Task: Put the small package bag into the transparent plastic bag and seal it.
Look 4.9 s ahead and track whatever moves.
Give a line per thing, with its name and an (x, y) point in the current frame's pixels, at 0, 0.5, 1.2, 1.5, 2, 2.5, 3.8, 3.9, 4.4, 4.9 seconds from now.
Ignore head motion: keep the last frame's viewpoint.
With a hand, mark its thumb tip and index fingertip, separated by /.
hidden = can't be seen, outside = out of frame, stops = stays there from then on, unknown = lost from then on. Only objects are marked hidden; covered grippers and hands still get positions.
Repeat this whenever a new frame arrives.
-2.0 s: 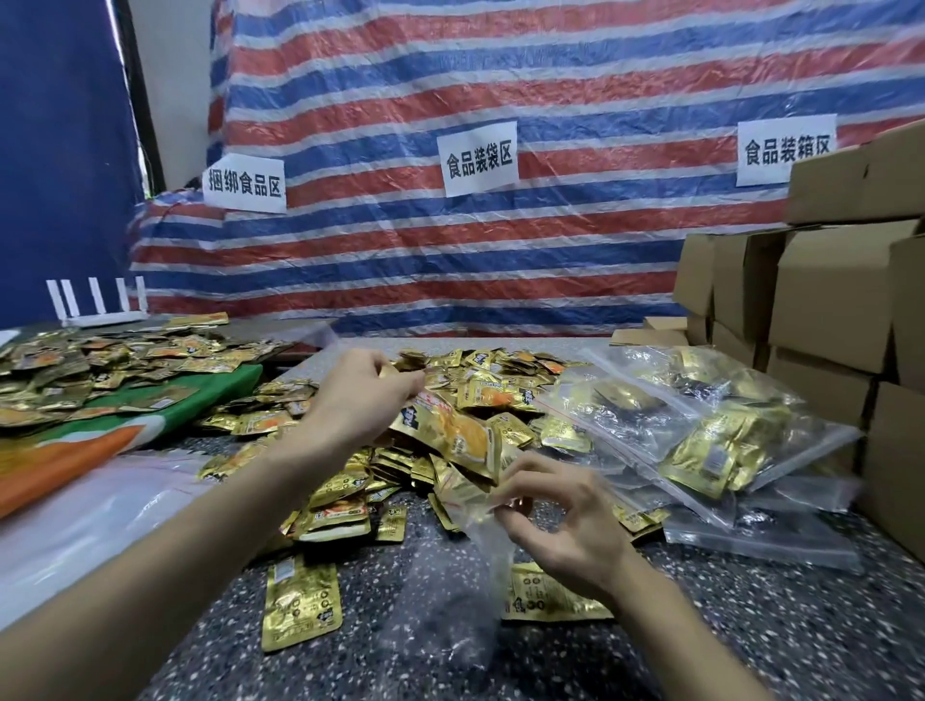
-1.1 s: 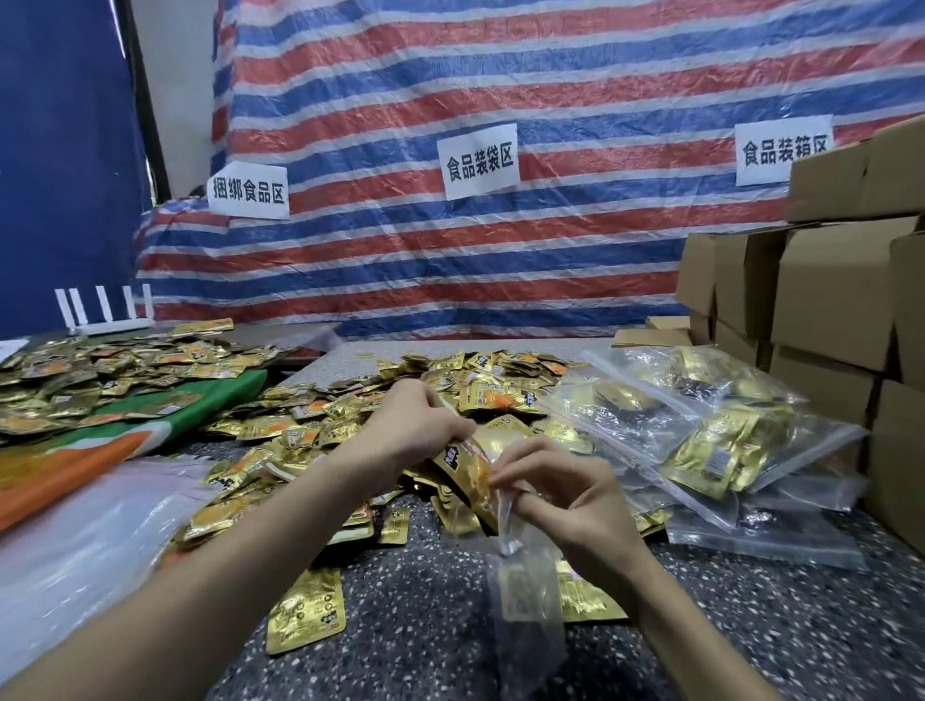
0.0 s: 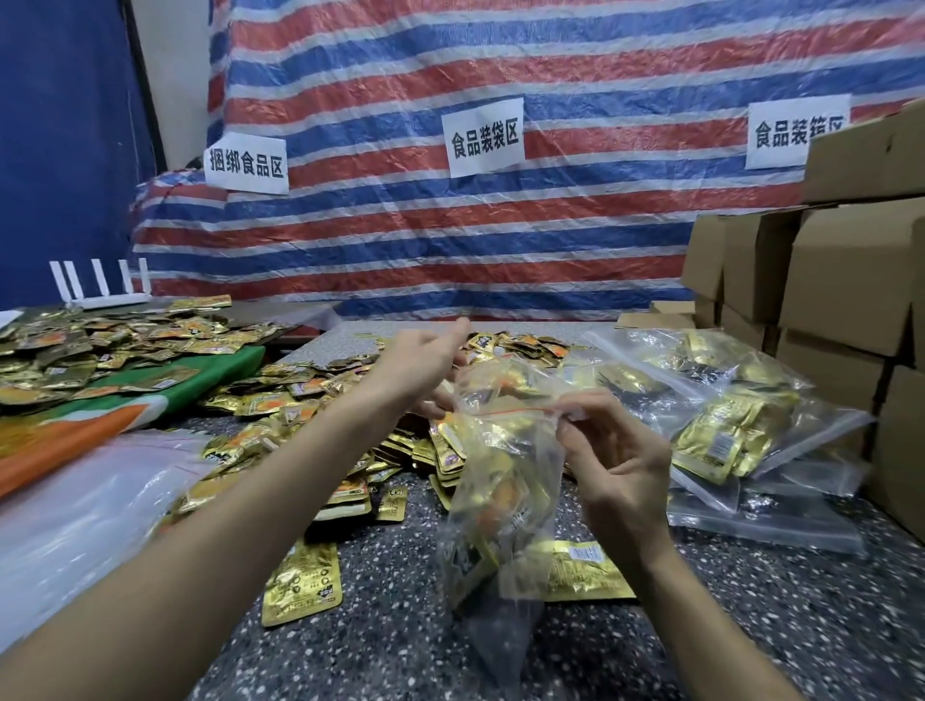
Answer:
clear zip bag: (502, 523) (510, 515) (501, 529) (504, 515) (496, 518) (489, 524) (485, 541) (483, 546) (480, 542) (462, 545)
gold snack packet bundle: (483, 535) (486, 541) (480, 550) (481, 547) (475, 551) (458, 555) (441, 601) (431, 607) (433, 569) (419, 595)
gold snack packet bundle: hidden hidden hidden (442, 442) (438, 330) (492, 354) (481, 598) (479, 603) (495, 601) (501, 600)
left hand: (471, 320)/(468, 362) (483, 456)/(449, 413) (467, 462)/(464, 457) (418, 408)/(427, 404) (388, 252)/(398, 232) (460, 286)/(489, 270) (372, 416)/(457, 409) (414, 424)/(476, 382) (405, 433)/(419, 421) (378, 406)/(398, 408)
right hand: (557, 419)/(547, 413) (537, 447)/(530, 451) (533, 451)/(527, 455) (536, 448)/(525, 453) (541, 457)/(530, 461) (545, 434)/(561, 448) (529, 402)/(516, 420) (527, 417)/(546, 443) (537, 487)/(554, 480) (595, 426)/(570, 411)

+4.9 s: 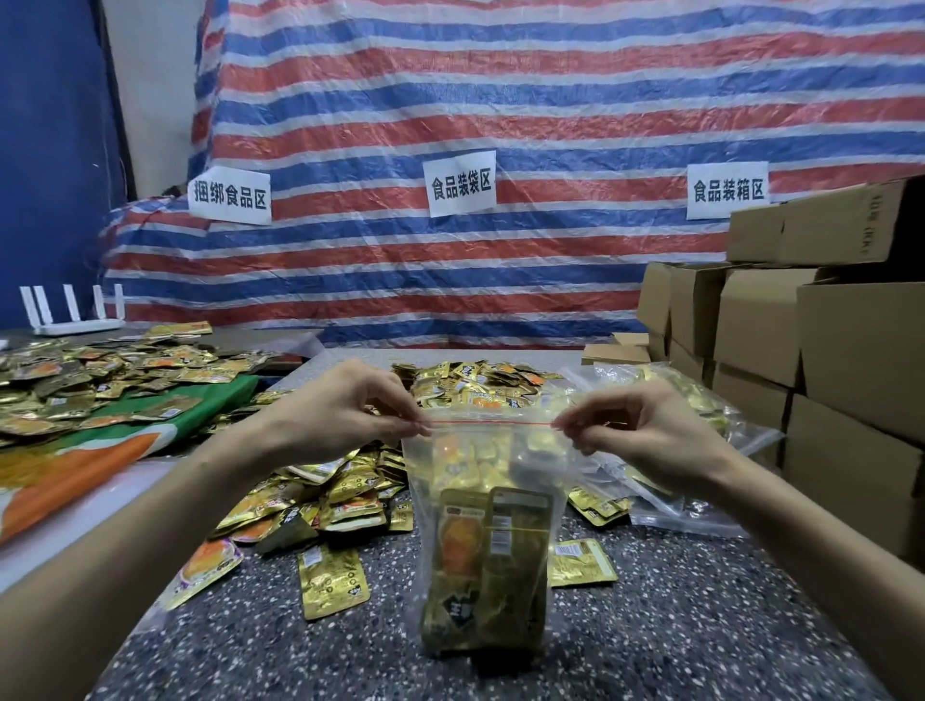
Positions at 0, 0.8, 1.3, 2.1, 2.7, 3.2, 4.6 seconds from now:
clear zip bag: (486, 532) (473, 527) (469, 534) (470, 538) (481, 534) (485, 534) (543, 417)
gold snack packet bundle: (457, 569) (445, 561) (436, 564) (438, 571) (444, 571) (449, 572) (511, 443)
gold snack packet bundle: (516, 569) (510, 566) (499, 565) (501, 572) (508, 573) (515, 576) (561, 453)
left hand: (421, 431)/(436, 432) (410, 429)/(397, 403) (410, 435)/(387, 412) (421, 434)/(406, 418) (416, 422)/(373, 428) (421, 419)/(385, 432) (479, 428)/(484, 405)
right hand: (576, 443)/(559, 432) (534, 424)/(533, 390) (408, 437)/(415, 433) (412, 435)/(423, 437) (492, 437)/(501, 443) (571, 448)/(580, 454) (566, 397)/(571, 416)

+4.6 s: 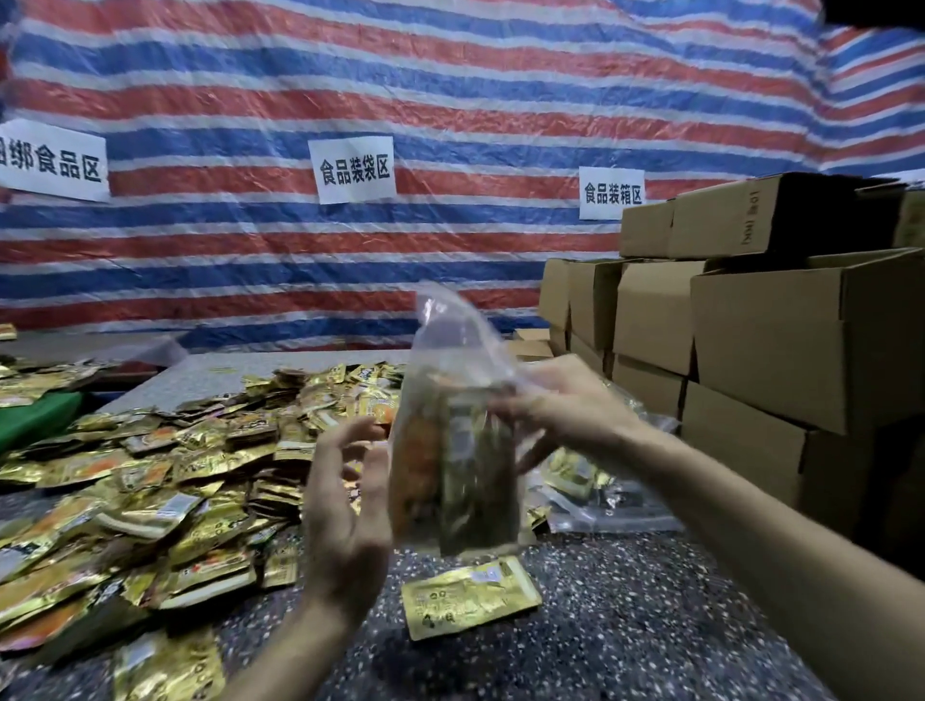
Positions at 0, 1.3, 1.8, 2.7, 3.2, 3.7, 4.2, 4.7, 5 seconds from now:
clear zip bag: (455, 426) (528, 441) stops
clear zip bag: hidden hidden hidden (170, 438) (311, 568) (309, 591) (335, 579) (337, 630) (349, 628)
left hand: (375, 449)/(381, 417) (358, 498)/(358, 474) outside (237, 437)/(236, 460) (403, 599)/(387, 594) (382, 561)/(382, 579) (319, 509)/(356, 504) (351, 522)/(357, 471) (414, 527)/(388, 470)
right hand: (483, 400)/(488, 422) (393, 496)/(392, 492) (409, 500)/(404, 493) (413, 494)/(406, 488) (406, 526)/(418, 540) (375, 549)/(397, 565) (395, 538)/(376, 540) (433, 518)/(427, 535) (426, 531)/(420, 544)

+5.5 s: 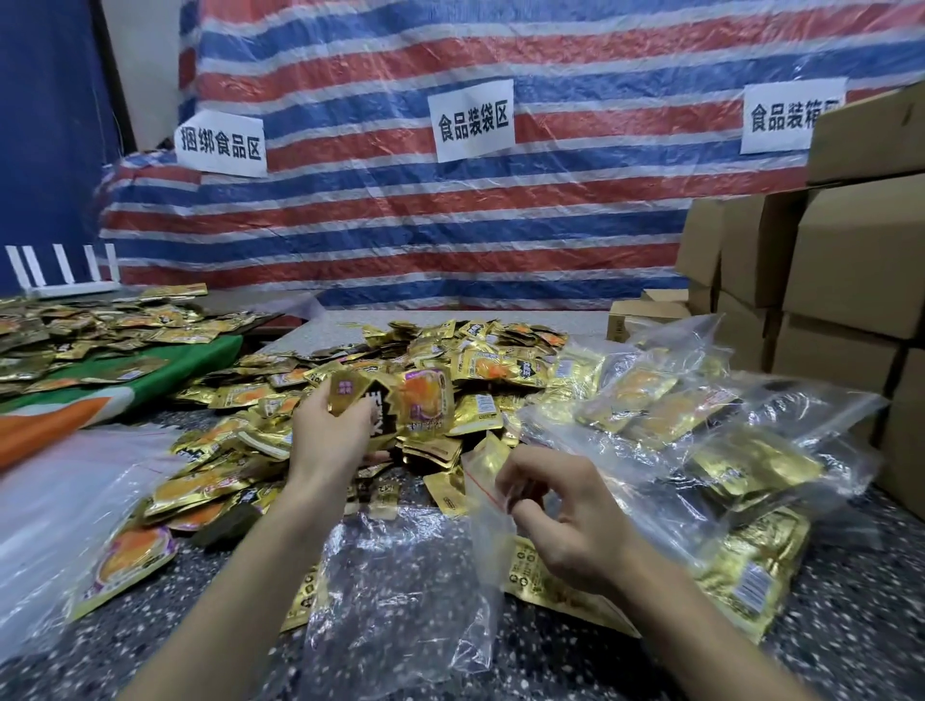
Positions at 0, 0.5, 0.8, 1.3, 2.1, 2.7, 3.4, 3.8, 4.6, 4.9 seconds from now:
clear zip bag: (412, 585) (395, 540) (394, 539) (416, 553) (445, 487) (447, 488) (453, 490) (442, 512) (434, 535) (459, 522)
gold snack packet bundle: (397, 400) (423, 389) (440, 427) (452, 442) (418, 522) (424, 522) (447, 524) (436, 536) (432, 541) (403, 529)
gold snack packet bundle: hidden hidden hidden hidden (330, 502) (286, 490) (330, 377) (471, 316) (477, 506) (465, 459)
left hand: (370, 407)/(374, 396) (395, 357)/(395, 367) (425, 373)/(412, 396) (458, 412)/(462, 407) (333, 528)/(346, 489) (310, 463)/(319, 456) (286, 318)/(290, 329) (431, 201)/(429, 232) (536, 406)/(486, 427) (529, 482)/(454, 470)
right hand: (521, 501)/(504, 503) (486, 507)/(482, 514) (486, 503)/(477, 506) (483, 490)/(473, 486) (493, 461)/(491, 461) (500, 462)/(491, 461) (497, 460)/(490, 461) (490, 474)/(490, 479) (487, 461)/(482, 453) (491, 456)/(483, 447)

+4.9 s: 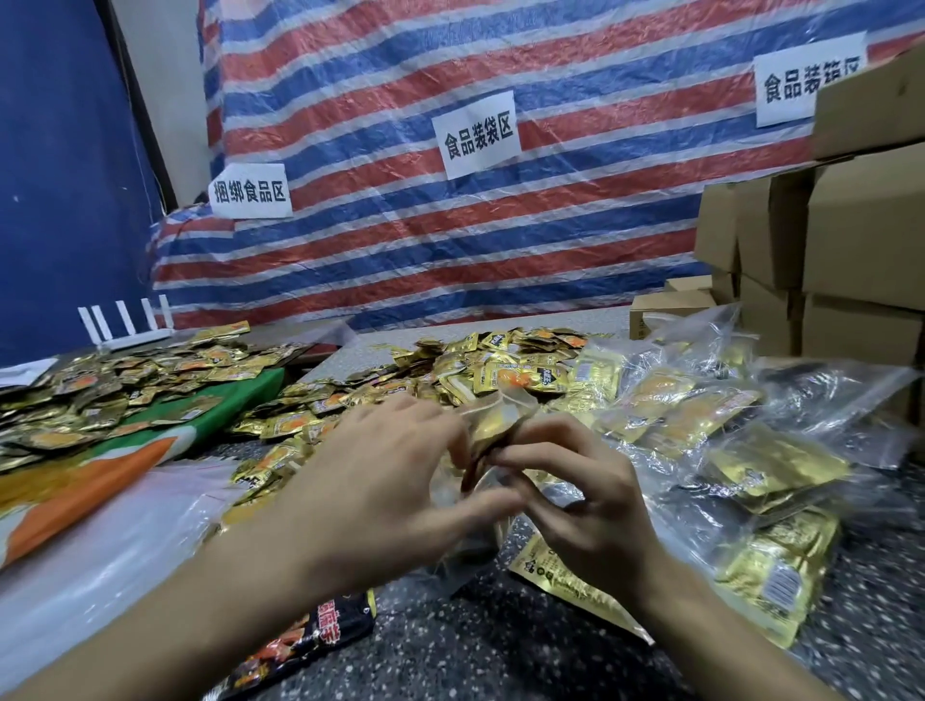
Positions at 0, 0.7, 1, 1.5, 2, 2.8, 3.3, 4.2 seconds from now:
clear zip bag: (480, 528) (416, 464) (400, 468) (420, 502) (421, 500) (422, 520) (413, 515) (465, 535)
gold snack packet bundle: (429, 533) (395, 510) (369, 538) (464, 523) (468, 525) (439, 555) (444, 542) (518, 513)
gold snack packet bundle: (481, 470) (433, 487) (406, 501) (431, 562) (428, 562) (394, 582) (402, 598) (475, 611)
left hand: (527, 488)/(468, 481) (403, 373)/(405, 380) (368, 351)/(379, 348) (324, 395)/(325, 391) (332, 391)/(330, 397) (323, 408)/(329, 398) (324, 401)/(335, 391) (411, 368)/(405, 383)
right hand: (504, 465)/(496, 457) (503, 438)/(504, 389) (497, 414)/(496, 404) (516, 385)/(506, 373) (502, 381)/(495, 343) (345, 406)/(365, 413) (573, 475)/(558, 471) (427, 419)/(440, 357)

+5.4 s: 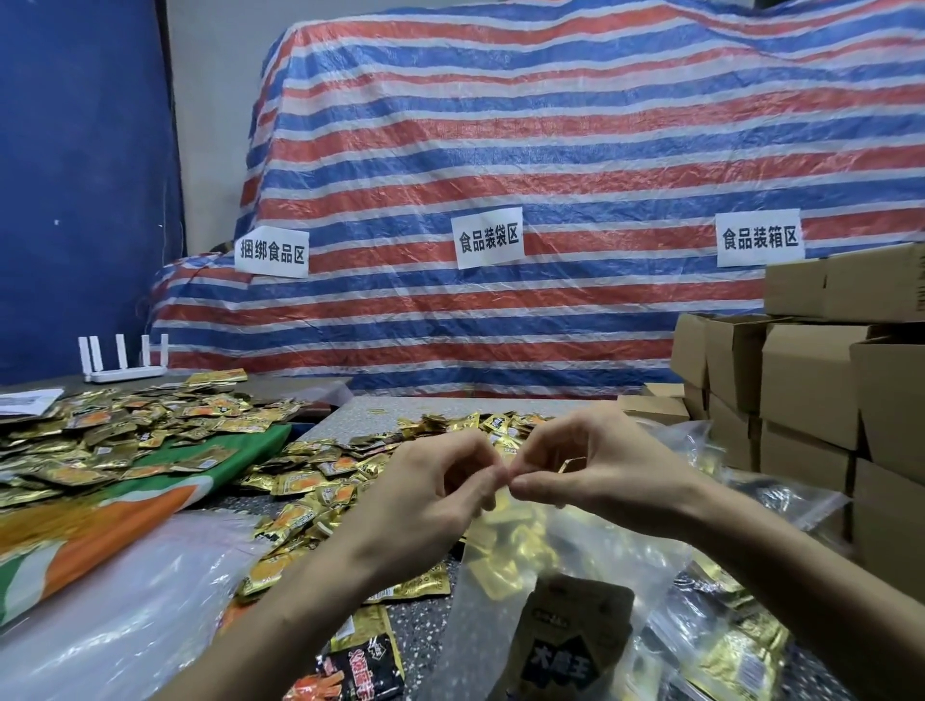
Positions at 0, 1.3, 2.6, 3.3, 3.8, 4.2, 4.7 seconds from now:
clear zip bag: (556, 593) (548, 612) (611, 393) (610, 492) stops
gold snack packet bundle: (590, 600) (565, 635) (625, 421) hidden hidden hidden hidden
gold snack packet bundle: (561, 658) (518, 664) (606, 400) hidden hidden hidden hidden
left hand: (509, 470)/(506, 486) (438, 470)/(455, 478) (495, 567)/(484, 536) (486, 560)/(490, 552) (450, 538)/(454, 532) (258, 556)/(245, 543) (206, 590)/(186, 588)
right hand: (510, 489)/(509, 486) (626, 520)/(623, 523) (653, 380)/(659, 381) (534, 453)/(542, 442) (480, 544)/(476, 540) (473, 551)/(470, 544) (477, 552)/(472, 545)

